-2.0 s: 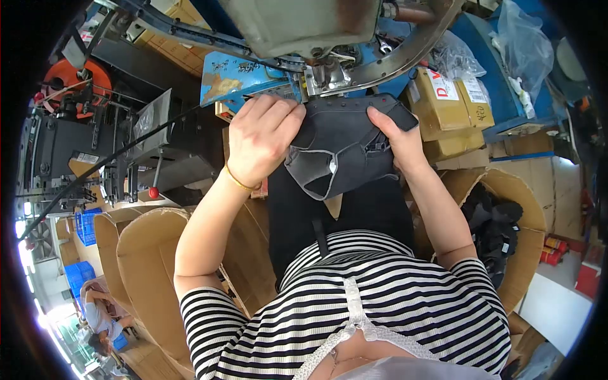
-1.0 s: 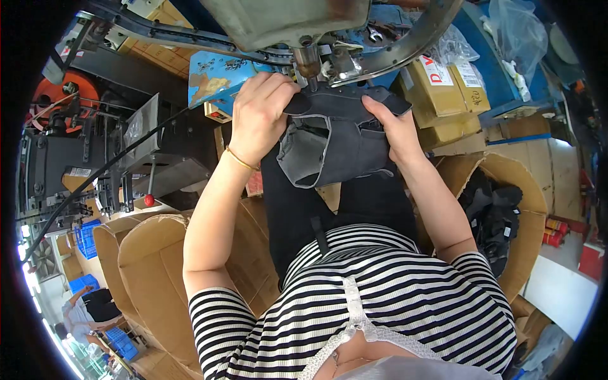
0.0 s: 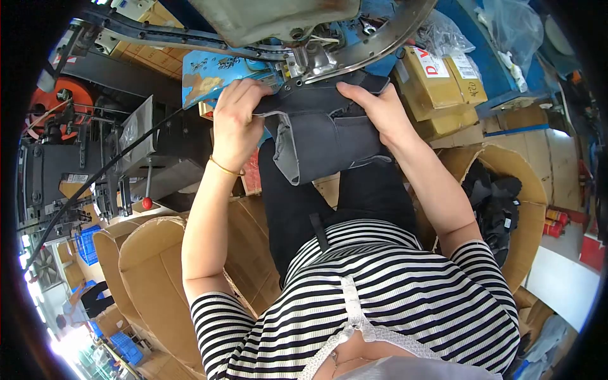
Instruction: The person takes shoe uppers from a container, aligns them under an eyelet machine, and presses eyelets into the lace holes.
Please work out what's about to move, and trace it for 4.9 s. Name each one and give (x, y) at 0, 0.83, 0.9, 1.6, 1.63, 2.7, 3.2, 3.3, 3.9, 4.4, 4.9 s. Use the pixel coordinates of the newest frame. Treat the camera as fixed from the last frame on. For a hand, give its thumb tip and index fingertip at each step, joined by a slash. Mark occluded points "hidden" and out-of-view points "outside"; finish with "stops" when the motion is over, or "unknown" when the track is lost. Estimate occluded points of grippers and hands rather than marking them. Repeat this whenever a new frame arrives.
black shoe upper: (323, 128) (319, 127) (317, 126) (314, 131) (313, 132) (309, 141) (302, 147) (303, 149) (305, 148) (245, 187) (213, 229)
left hand: (256, 110)/(268, 94) (257, 114)/(264, 99) (253, 116)/(260, 100) (254, 120)/(257, 105) (253, 120)/(255, 105) (250, 122)/(247, 112) (244, 131)/(242, 122) (248, 133)/(245, 125) (253, 135)/(249, 129) (213, 187)/(178, 169) (182, 229)/(151, 227)
right hand: (343, 85)/(340, 85) (346, 86)/(341, 85) (342, 86)/(337, 84) (334, 88)/(330, 91) (334, 89)/(330, 92) (334, 87)/(330, 98) (322, 88)/(325, 105) (323, 90)/(325, 104) (323, 91)/(327, 108) (273, 232)/(262, 226) (252, 297)/(236, 291)

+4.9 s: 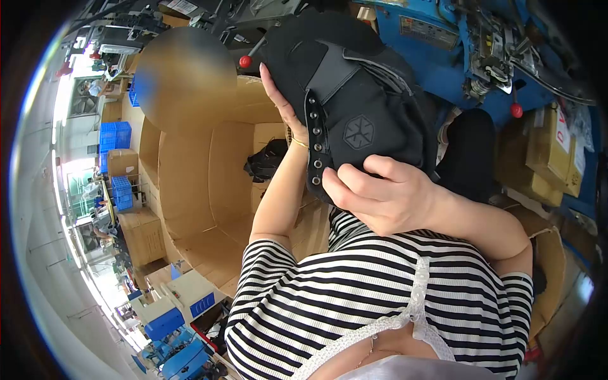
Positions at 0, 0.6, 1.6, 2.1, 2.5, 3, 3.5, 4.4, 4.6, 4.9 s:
black shoe upper: (351, 104) (235, 164) hidden hidden hidden hidden hidden hidden hidden (273, 152)
black shoe upper: hidden hidden (488, 318) (554, 273) (528, 244) (502, 261) (514, 276) (498, 195) (450, 205) (439, 187)
left hand: (300, 88)/(260, 68) (242, 164)/(241, 158) (394, 97)/(401, 86) (517, 143)/(525, 131) (526, 226)/(521, 208) (484, 258)/(497, 244) (511, 273)/(527, 258) (508, 182)/(517, 167) (459, 198)/(470, 188) (433, 184)/(433, 171)
right hand: (351, 200)/(339, 181) (550, 202)/(560, 197) (493, 303)/(494, 307) (544, 299)/(545, 300) (496, 244)/(503, 246) (524, 286)/(530, 281) (532, 280)/(538, 275) (537, 295)/(544, 296) (480, 240)/(503, 211) (461, 197)/(471, 176)

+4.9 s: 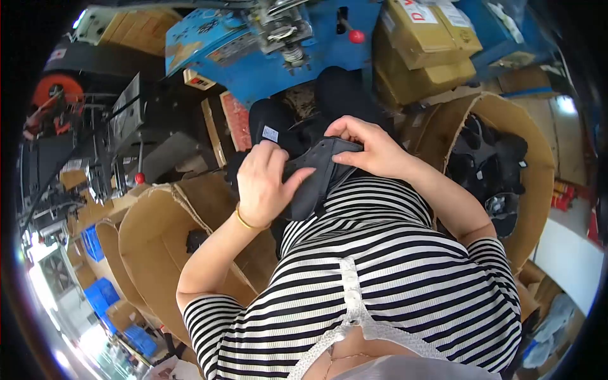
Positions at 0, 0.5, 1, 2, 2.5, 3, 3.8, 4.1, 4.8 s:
black shoe upper: (309, 171) (292, 177) (316, 172) (311, 100) (311, 50) (309, 60) (302, 61) (302, 62) (294, 63)
left hand: (304, 172)/(289, 165) (321, 183)/(314, 164) (314, 183)/(301, 171) (251, 120)/(257, 72) (242, 39)/(254, 12) (248, 42)/(260, 19) (234, 54)/(246, 29) (243, 50)/(246, 28) (244, 55)/(239, 41)
right hand: (339, 160)/(333, 136) (316, 159)/(308, 142) (351, 197)/(328, 169) (329, 83)/(328, 80) (340, 17)/(334, 17) (337, 30)/(333, 29) (324, 30)/(321, 32) (324, 29)/(321, 31) (317, 25)/(314, 26)

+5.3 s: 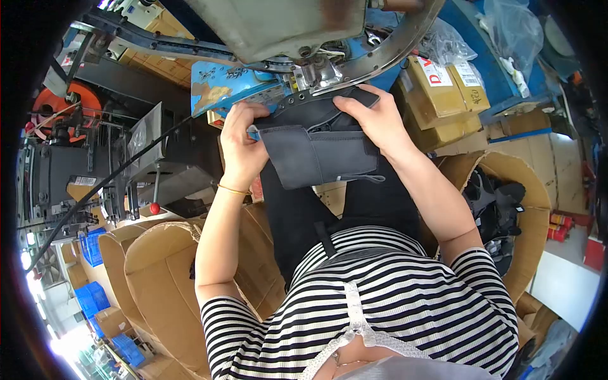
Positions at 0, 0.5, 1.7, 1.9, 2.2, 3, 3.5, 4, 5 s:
black shoe upper: (319, 141) (324, 143) (313, 160) (306, 155) (309, 157) (291, 164) (294, 210) (320, 212) (355, 159)
left hand: (274, 128)/(266, 114) (282, 133)/(272, 121) (245, 145)/(263, 120) (299, 102)/(295, 107) (307, 99)/(299, 103) (271, 193)/(284, 199) (255, 236)/(262, 223) (295, 240)/(298, 235) (316, 161)/(305, 152)
right hand: (338, 100)/(337, 96) (349, 100)/(344, 99) (331, 116)/(331, 114) (323, 107)/(325, 107) (326, 102)/(325, 109) (282, 218)/(281, 203) (312, 188)/(319, 167) (337, 227)/(338, 211) (383, 157)/(374, 145)

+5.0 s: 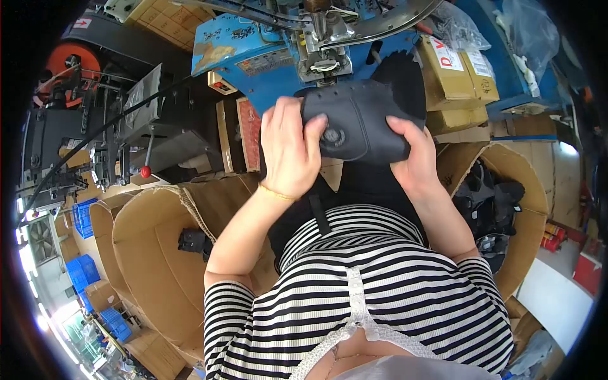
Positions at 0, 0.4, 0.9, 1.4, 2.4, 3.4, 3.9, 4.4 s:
black shoe upper: (361, 119) (361, 102) (354, 104) (344, 97) (335, 98) (331, 96) stops
left hand: (319, 115)/(308, 106) (313, 55)/(305, 69) (312, 55)/(305, 73) (300, 52)/(297, 70) (307, 55)/(299, 73) (301, 51)/(295, 70) (306, 54)/(293, 73) (304, 52)/(296, 63)
right hand: (391, 121)/(381, 108) (394, 78)/(381, 78) (386, 83)/(377, 86) (374, 73)/(368, 79) (354, 77)/(348, 81) (349, 70)/(338, 70) (346, 75)/(338, 73) (340, 76)/(334, 71)

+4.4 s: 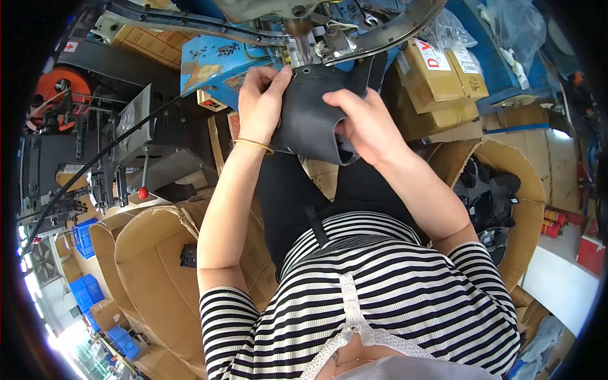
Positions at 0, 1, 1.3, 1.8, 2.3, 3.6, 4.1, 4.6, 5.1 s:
black shoe upper: (315, 112) (308, 113) (311, 122) (304, 110) (305, 123) (284, 224) (281, 225) (285, 225) (141, 227)
left hand: (289, 69)/(282, 80) (273, 61)/(273, 64) (303, 78)/(299, 86) (290, 68)/(291, 74) (265, 77)/(256, 82) (251, 207)/(251, 205) (252, 215)/(252, 214) (250, 211)/(249, 216) (137, 255)/(140, 259)
right hand: (326, 93)/(320, 88) (319, 89)/(310, 89) (318, 108)/(307, 98) (300, 95)/(291, 88) (301, 126)/(296, 110) (257, 195)/(253, 185) (249, 196)/(248, 191) (249, 202)/(249, 195) (446, 174)/(460, 165)

